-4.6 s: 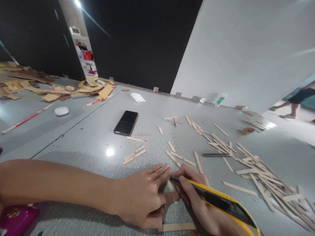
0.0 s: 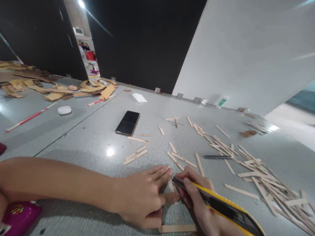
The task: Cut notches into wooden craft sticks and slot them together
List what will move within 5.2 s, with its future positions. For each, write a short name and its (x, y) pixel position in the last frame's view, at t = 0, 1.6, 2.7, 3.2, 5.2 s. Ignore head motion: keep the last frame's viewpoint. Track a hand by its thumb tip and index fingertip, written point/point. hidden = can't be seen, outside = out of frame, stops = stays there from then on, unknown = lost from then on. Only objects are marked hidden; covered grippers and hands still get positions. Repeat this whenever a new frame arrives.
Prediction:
yellow utility knife: (220, 205) (217, 205) (223, 207) (207, 198) hidden
notched wooden craft stick: (172, 189) (172, 189) (171, 188) (178, 187) (189, 201)
left hand: (165, 223)/(180, 192) (164, 213)/(181, 192) (163, 207)/(178, 194) (162, 174)/(164, 180) (184, 198)/(179, 212)
right hand: (182, 175)/(178, 185) (180, 174)/(174, 184) (183, 173)/(178, 179) (182, 172)/(179, 169) unknown

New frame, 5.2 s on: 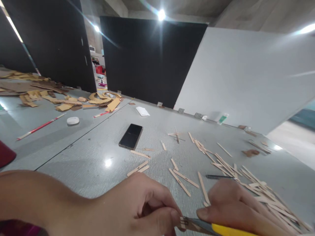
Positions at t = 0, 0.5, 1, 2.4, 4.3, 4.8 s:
yellow utility knife: hidden hidden hidden (213, 229) (212, 226) (208, 235)
notched wooden craft stick: (190, 226) (193, 221) (171, 214) (165, 207) (164, 207) hidden
left hand: (185, 222)/outside (184, 213)/(179, 232) (165, 207)/(160, 212) (163, 235)/(183, 202) (165, 228)/(177, 208) (165, 230)/(171, 213)

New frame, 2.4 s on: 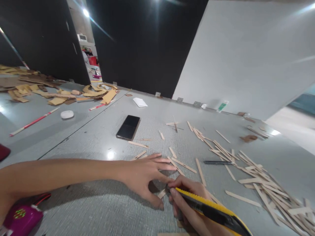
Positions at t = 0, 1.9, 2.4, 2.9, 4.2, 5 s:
yellow utility knife: (211, 210) (210, 207) (205, 216) hidden (167, 161) (171, 163)
notched wooden craft stick: (164, 192) (163, 192) hidden hidden (155, 197) (155, 197)
black pen: (218, 163) (218, 163) (218, 163) (218, 163) (216, 132) (235, 112)
left hand: (162, 217)/(181, 187) (164, 211)/(176, 192) (164, 212)/(170, 197) (188, 224)/(203, 189) (175, 167)/(172, 168) (179, 173)/(174, 173)

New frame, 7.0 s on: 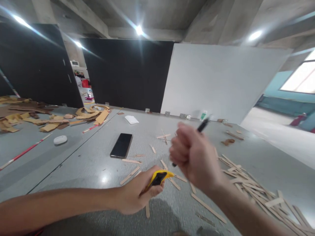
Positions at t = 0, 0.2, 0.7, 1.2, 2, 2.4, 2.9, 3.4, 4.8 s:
yellow utility knife: (158, 178) (158, 178) (152, 169) (150, 169) (182, 174) (179, 181) (189, 191) (207, 213) (198, 201)
notched wooden craft stick: (148, 210) (148, 210) (148, 210) (148, 210) (165, 202) (165, 209) (162, 207) (165, 207) (166, 208)
black pen: (193, 139) (198, 138) (183, 157) (193, 182) stops
left hand: (165, 187)/(162, 188) (165, 186)/(161, 188) (156, 166)/(159, 169) (149, 164)/(159, 163) (162, 195)/(166, 184) (162, 201)/(166, 192) (158, 192)/(161, 191) (161, 230)/(172, 218) (163, 235)/(174, 212)
right hand: (170, 124)/(190, 148) (169, 126)/(189, 149) (173, 156)/(184, 164) (158, 191)/(166, 195) (166, 165)/(167, 160) (165, 165)/(167, 161) (166, 169)/(167, 171) (175, 194)/(174, 191) (168, 187)/(169, 194)

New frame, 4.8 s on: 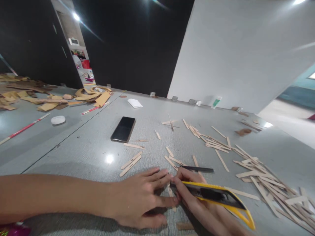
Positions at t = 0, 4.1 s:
left hand: (167, 226)/(181, 202) (161, 214)/(178, 201)
right hand: (176, 176)/(176, 184) (172, 183)/(177, 184)

